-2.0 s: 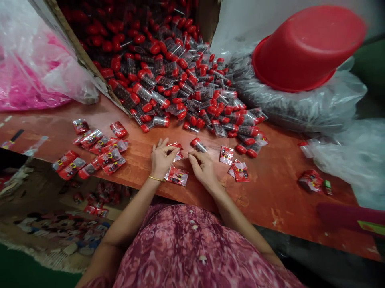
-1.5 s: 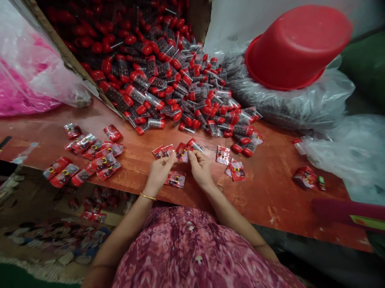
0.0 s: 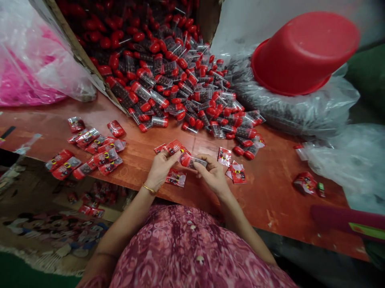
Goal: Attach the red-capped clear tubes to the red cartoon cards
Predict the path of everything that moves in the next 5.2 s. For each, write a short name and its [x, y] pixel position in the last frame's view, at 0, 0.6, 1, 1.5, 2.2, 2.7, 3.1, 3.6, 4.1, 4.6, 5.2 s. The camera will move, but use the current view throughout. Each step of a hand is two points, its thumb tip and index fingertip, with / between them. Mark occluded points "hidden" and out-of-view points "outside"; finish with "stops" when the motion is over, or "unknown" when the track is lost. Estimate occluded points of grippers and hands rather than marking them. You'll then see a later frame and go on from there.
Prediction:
red-capped clear tube: [192, 162] [187, 154] [180, 156] [170, 152] hidden hidden hidden hidden hidden hidden hidden
red cartoon card sleeve: [177, 150] [177, 145] [170, 148] [163, 148] hidden hidden hidden hidden hidden hidden hidden
red-capped clear tube: hidden hidden hidden hidden [204, 140] [202, 140] [204, 140] [204, 140] [204, 140] [206, 142] [200, 165]
red cartoon card sleeve: hidden hidden hidden hidden [174, 152] [175, 151] [178, 152] [187, 156] [181, 144] [180, 147] [181, 150]
left hand: [183, 153]/[181, 152] [183, 151]/[185, 157] [183, 148]/[183, 151] [177, 146]/[179, 153] [178, 156]/[176, 151] [175, 150]/[177, 151] [178, 149]/[179, 151] [184, 150]/[185, 157] [188, 148]/[185, 151] [183, 146]/[178, 151] [185, 150]/[182, 155]
right hand: [194, 163]/[194, 162] [188, 156]/[188, 157] [181, 157]/[182, 157] [171, 156]/[175, 160] [206, 145]/[206, 137] [199, 149]/[203, 139] [192, 156]/[190, 152] [191, 151]/[192, 162] [189, 148]/[188, 158] [204, 145]/[208, 143] [200, 167]/[202, 167]

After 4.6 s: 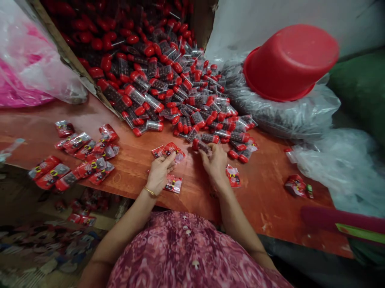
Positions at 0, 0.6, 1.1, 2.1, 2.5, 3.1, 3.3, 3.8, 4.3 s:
red-capped clear tube: [202, 146] [196, 171] [194, 171] [195, 173] [196, 164] [184, 163] [181, 161] [167, 160] [115, 159]
red cartoon card sleeve: [175, 153] [176, 156] [176, 157] [179, 159] [180, 156] [172, 155] [171, 155] [158, 154] [108, 158]
left hand: [178, 152]/[173, 157] [180, 156]/[177, 160] [179, 154]/[177, 160] [179, 158]/[176, 169] [191, 166]/[187, 164] [186, 160]/[184, 165] [184, 160]/[183, 167] [172, 158]/[173, 164] [144, 147]/[148, 148]
right hand: [200, 149]/[203, 147] [196, 173]/[198, 173] [194, 174]/[196, 174] [195, 173]/[195, 172] [195, 167]/[195, 164] [187, 168]/[184, 170] [184, 164]/[181, 168] [168, 162]/[171, 167] [195, 150]/[197, 145]

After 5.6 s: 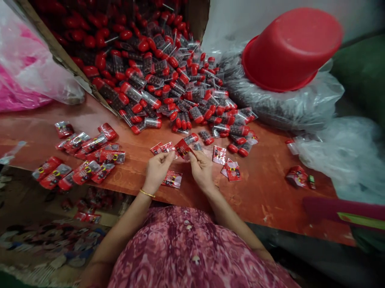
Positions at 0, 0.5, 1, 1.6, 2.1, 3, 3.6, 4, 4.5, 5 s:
red-capped clear tube: [115, 157] [115, 157] [115, 157] [115, 157] [115, 157] [115, 157] [112, 151] [110, 148] stops
red cartoon card sleeve: [108, 157] [108, 157] [108, 157] [108, 157] [108, 157] [108, 157] [106, 150] [106, 146] stops
red-capped clear tube: [197, 148] [197, 148] [195, 155] [203, 155] [194, 165] [176, 158] [127, 154] [110, 164] [83, 179] [83, 179]
red cartoon card sleeve: [182, 149] [178, 154] [174, 150] [178, 154] [178, 155] [165, 152] [118, 156] [100, 166] [74, 180] [74, 180]
tube in red cartoon sleeve: [69, 180] [69, 180] [69, 180] [69, 180] [69, 180] [69, 180] [69, 180] [68, 193] hidden hidden
tube in red cartoon sleeve: [87, 172] [87, 172] [87, 172] [87, 172] [87, 172] [87, 172] [87, 172] [80, 199] hidden hidden
left hand: [177, 153]/[178, 158] [182, 154]/[179, 156] [172, 146]/[170, 150] [177, 149]/[175, 154] [177, 150]/[175, 154] [180, 151]/[179, 152] [139, 147]/[144, 149] [68, 167]/[98, 156] [172, 153]/[171, 150] [173, 154]/[171, 149]
right hand: [188, 154]/[183, 154] [186, 154]/[186, 165] [200, 152]/[194, 148] [211, 157]/[199, 152] [200, 172]/[195, 161] [181, 166]/[178, 156] [163, 159]/[167, 158] [181, 168]/[182, 168] [192, 155]/[190, 154] [178, 149]/[178, 156]

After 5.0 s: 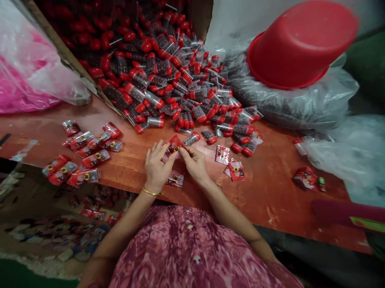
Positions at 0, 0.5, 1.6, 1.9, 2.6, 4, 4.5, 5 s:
red-capped clear tube: [192, 139] [192, 138] [197, 169] [193, 165] [181, 160] [107, 159] stops
red cartoon card sleeve: [173, 147] [173, 148] [180, 156] [179, 152] [169, 153] [101, 163] stops
red-capped clear tube: [209, 137] [209, 137] [209, 137] [209, 137] [209, 137] [202, 148] stops
left hand: [175, 153]/[173, 148] [174, 149]/[171, 154] [177, 153]/[176, 159] [182, 154]/[181, 154] [181, 153]/[181, 153] [175, 150]/[175, 148] [175, 147]/[177, 144] [181, 158]/[181, 160]
right hand: [180, 149]/[180, 156] [183, 141]/[184, 141] [200, 167]/[195, 166] [196, 165]/[190, 163] [184, 162]/[182, 160] [193, 157]/[188, 157] [186, 154]/[184, 154] [183, 155]/[183, 166]

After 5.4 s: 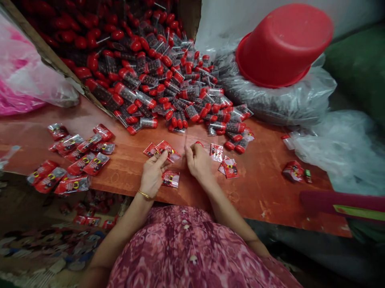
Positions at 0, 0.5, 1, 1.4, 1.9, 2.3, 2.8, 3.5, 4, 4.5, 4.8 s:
red-capped clear tube: [196, 147] [194, 152] [191, 166] [185, 164] [183, 153] [184, 155] [184, 155] [184, 156] [183, 155] [174, 155] [170, 155]
red cartoon card sleeve: [167, 150] [169, 150] [172, 151] [170, 148] [175, 135] [173, 139] [171, 139] [170, 141] [172, 143] [161, 146] [158, 146]
left hand: [170, 151]/[166, 155] [166, 149]/[166, 152] [170, 150]/[170, 155] [176, 152]/[173, 154] [172, 146]/[172, 149] [174, 149]/[171, 151] [174, 145]/[171, 148] [174, 152]/[179, 154] [175, 150]/[176, 152] [173, 149]/[176, 146] [176, 145]/[176, 146]
right hand: [185, 147]/[188, 154] [193, 155]/[197, 153] [195, 167]/[193, 161] [186, 164]/[185, 159] [187, 157]/[187, 153] [186, 158]/[186, 154] [187, 158]/[187, 152] [187, 159]/[187, 154] [185, 160]/[184, 155] [176, 160]/[176, 155] [172, 156]/[171, 153]

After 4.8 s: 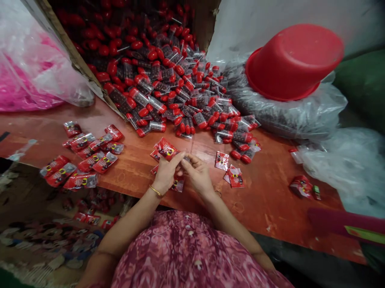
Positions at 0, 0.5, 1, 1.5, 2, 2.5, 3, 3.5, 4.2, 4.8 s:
red-capped clear tube: [179, 158] [183, 157] [182, 159] [167, 158] hidden hidden hidden hidden hidden hidden
red cartoon card sleeve: [167, 150] [172, 150] [172, 148] [158, 153] hidden hidden hidden hidden hidden hidden
red-capped clear tube: hidden hidden hidden hidden [168, 136] [160, 138] stops
left hand: [185, 149]/[184, 151] [179, 150]/[180, 152] [184, 151]/[184, 152] [167, 150]/[170, 154] [38, 186]/[68, 178] [173, 157]/[174, 153] [176, 162]/[177, 161] [173, 157]/[175, 162] [174, 164]/[176, 173] [169, 155]/[166, 160]
right hand: [181, 160]/[179, 156] [184, 160]/[184, 155] [187, 165]/[183, 165] [173, 154]/[178, 160] [177, 139]/[178, 130] [182, 147]/[176, 141] [188, 149]/[180, 145] [190, 157]/[185, 155] [182, 157]/[187, 170] [176, 154]/[175, 165]

